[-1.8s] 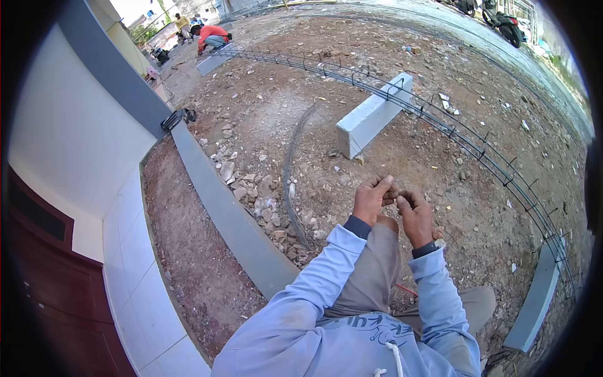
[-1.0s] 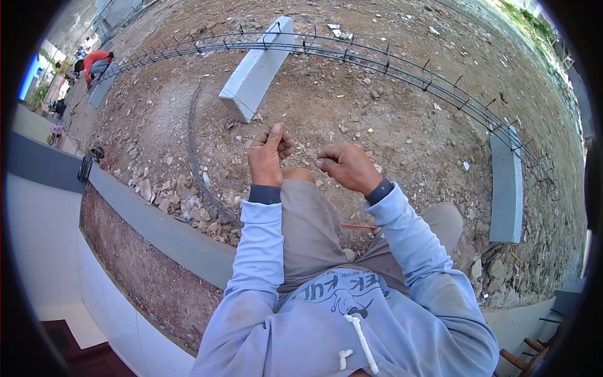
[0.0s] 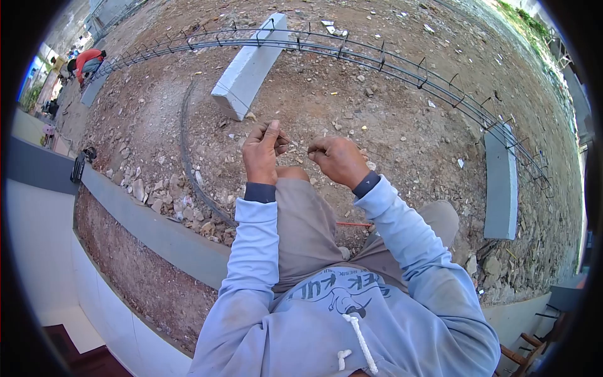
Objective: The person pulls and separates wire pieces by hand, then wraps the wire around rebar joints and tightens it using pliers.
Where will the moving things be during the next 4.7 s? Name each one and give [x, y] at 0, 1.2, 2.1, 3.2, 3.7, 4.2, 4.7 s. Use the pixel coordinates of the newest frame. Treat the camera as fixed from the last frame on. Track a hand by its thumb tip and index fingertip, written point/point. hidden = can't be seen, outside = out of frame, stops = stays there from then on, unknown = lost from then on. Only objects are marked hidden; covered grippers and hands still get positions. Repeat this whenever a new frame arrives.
thin tie wire strands: [294, 143] [292, 156] [290, 153] [316, 144] [318, 156] [315, 152] [319, 133]
left hand: [274, 121]/[277, 129] [267, 122]/[272, 124] [261, 123]/[268, 129] [307, 128]/[291, 149] [331, 135]/[310, 148] [325, 134]/[304, 148] [319, 129]/[303, 145]
right hand: [314, 155]/[314, 152] [325, 177]/[323, 180] [322, 168]/[323, 171] [333, 154]/[331, 150] [321, 174]/[325, 182] [322, 168]/[326, 175] [330, 134]/[330, 135]

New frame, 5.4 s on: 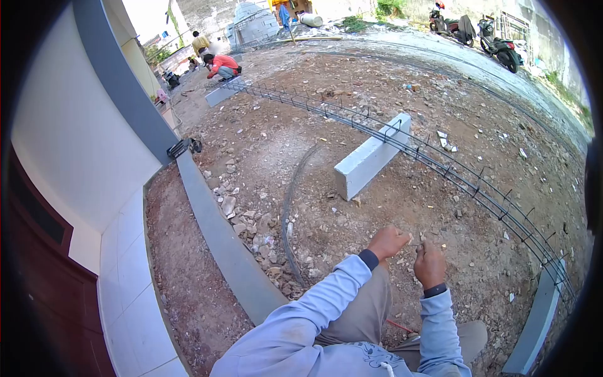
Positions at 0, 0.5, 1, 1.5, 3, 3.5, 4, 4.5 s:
thin tie wire strands: [413, 241] [412, 240] [405, 260] [411, 252] [413, 253] [375, 251] [383, 243] [383, 225]
left hand: [411, 234]/[395, 245] [411, 230]/[396, 245] [408, 235]/[398, 246] [401, 231]/[397, 232] [374, 196]/[373, 192] [347, 191]/[348, 187] [345, 190]/[345, 186] [372, 194]/[369, 192]
right hand: [421, 247]/[421, 249] [416, 247]/[416, 250] [407, 286]/[407, 294] [433, 271]/[433, 271] [466, 306]/[458, 313] [433, 322]/[429, 325] [447, 288]/[450, 279] [405, 243]/[405, 240]

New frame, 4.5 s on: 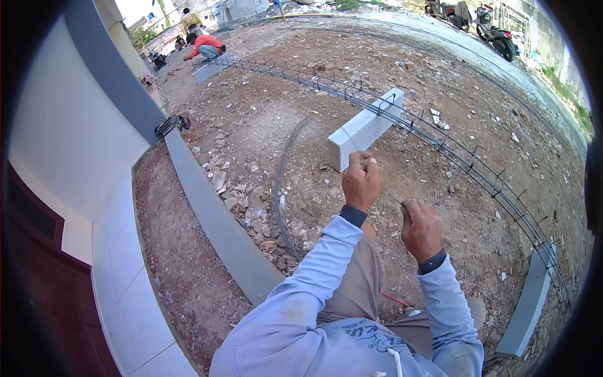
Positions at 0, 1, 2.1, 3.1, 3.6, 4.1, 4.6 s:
thin tie wire strands: [384, 191] [386, 210] [398, 212] [394, 220] [389, 230] [375, 226] [388, 231]
left hand: [372, 161]/[369, 159] [361, 167]/[357, 166] [323, 159]/[323, 157] [306, 155]/[301, 159] [305, 161]/[298, 164] [282, 168]/[282, 172] [281, 169]/[290, 170]
right hand: [406, 210]/[407, 207] [434, 236]/[433, 244] [473, 253]/[470, 257] [480, 270]/[477, 272] [478, 293]/[476, 299] [473, 271]/[473, 273] [483, 268]/[481, 273]

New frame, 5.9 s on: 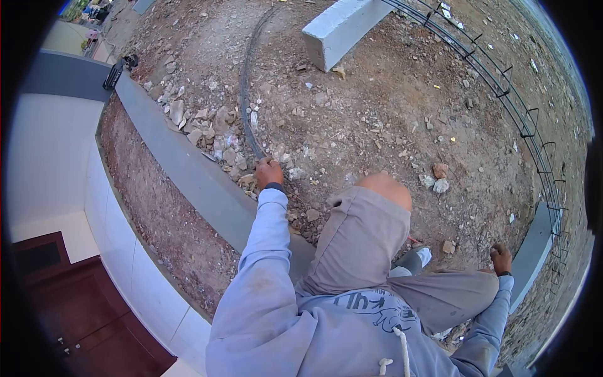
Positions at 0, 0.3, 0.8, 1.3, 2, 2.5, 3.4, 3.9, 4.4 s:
thin tie wire strands: [476, 236] [476, 241] [474, 228] [475, 230] [475, 226] [473, 206] [389, 136] [375, 134] [389, 125]
left hand: [273, 162]/[268, 159] [271, 145]/[264, 142] [259, 133]/[251, 130] [260, 132]/[255, 134] [267, 133]/[260, 136] [271, 119]/[272, 123] [330, 90]/[335, 95] [325, 97]/[332, 98] [329, 87]/[341, 88]
right hand: [493, 252]/[494, 250] [495, 253]/[495, 252] [491, 238]/[490, 238] [491, 238]/[490, 239] [490, 235]/[489, 236] [492, 216]/[491, 215] [435, 164]/[429, 164] [404, 163]/[403, 160] [430, 163]/[428, 159]

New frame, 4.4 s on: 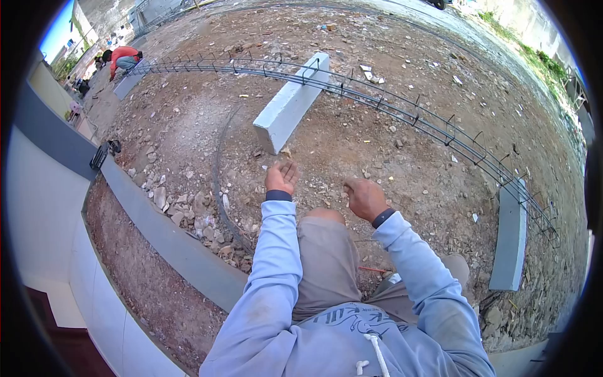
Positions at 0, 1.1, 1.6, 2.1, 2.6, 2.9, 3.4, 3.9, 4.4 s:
thin tie wire strands: [318, 177] [306, 185] [318, 212] [323, 213] [326, 206] stops
left hand: [275, 162]/[283, 161] [271, 173]/[272, 177] [303, 187]/[302, 196] [308, 188]/[300, 201] [318, 180]/[307, 191] [315, 181]/[307, 188] [321, 186]/[310, 193] stops
right hand: [349, 190]/[348, 188] [358, 198]/[358, 200] [334, 221]/[335, 220] [340, 220]/[343, 219] [345, 216]/[341, 213] [336, 220]/[332, 216] [338, 220]/[341, 218] [343, 221]/[345, 220] [345, 213]/[345, 212]

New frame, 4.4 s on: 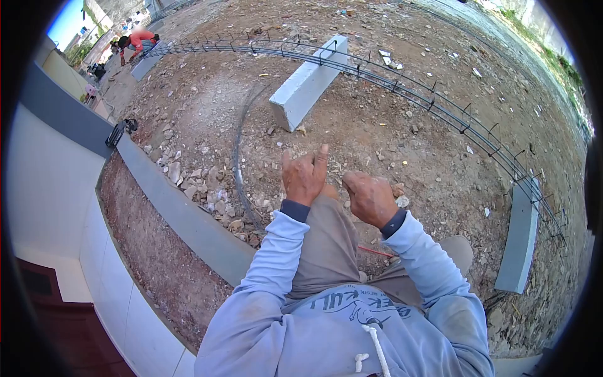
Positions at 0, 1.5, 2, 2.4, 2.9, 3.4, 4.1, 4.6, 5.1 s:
thin tie wire strands: [334, 177] [344, 180] [357, 161] [370, 156] [375, 189] [368, 194] [354, 177] [349, 169] [336, 180]
left hand: [329, 152]/[319, 164] [354, 151]/[338, 168] [355, 135]/[339, 153] [361, 145]/[356, 159] [345, 150]/[346, 146] [323, 134]/[324, 129] [287, 122]/[291, 117] [269, 122]/[275, 115] [268, 122]/[269, 119]
right hand: [353, 185]/[353, 184] [347, 198]/[350, 205] [368, 177]/[369, 176] [387, 170]/[393, 166] [412, 237]/[406, 237] [412, 239]/[407, 243] [385, 226]/[387, 225] [403, 216]/[402, 210] [410, 235]/[400, 237]

